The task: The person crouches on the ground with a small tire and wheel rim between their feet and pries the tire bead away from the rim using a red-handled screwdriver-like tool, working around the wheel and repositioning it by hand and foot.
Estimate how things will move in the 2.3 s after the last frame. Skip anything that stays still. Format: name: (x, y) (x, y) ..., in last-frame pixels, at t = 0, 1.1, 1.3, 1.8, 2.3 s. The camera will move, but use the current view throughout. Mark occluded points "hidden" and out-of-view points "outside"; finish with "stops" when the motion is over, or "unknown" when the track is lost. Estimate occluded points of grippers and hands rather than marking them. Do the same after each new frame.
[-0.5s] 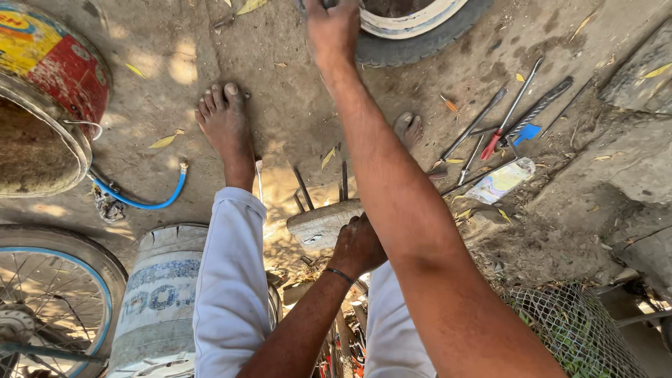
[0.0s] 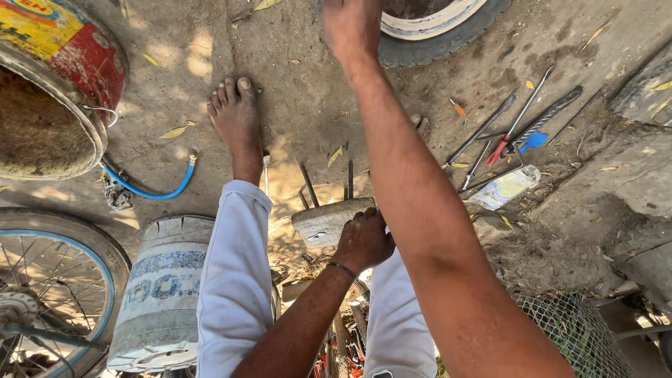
metal ball-peen hammer: hidden (438, 87) (450, 83) (474, 92) (471, 81)

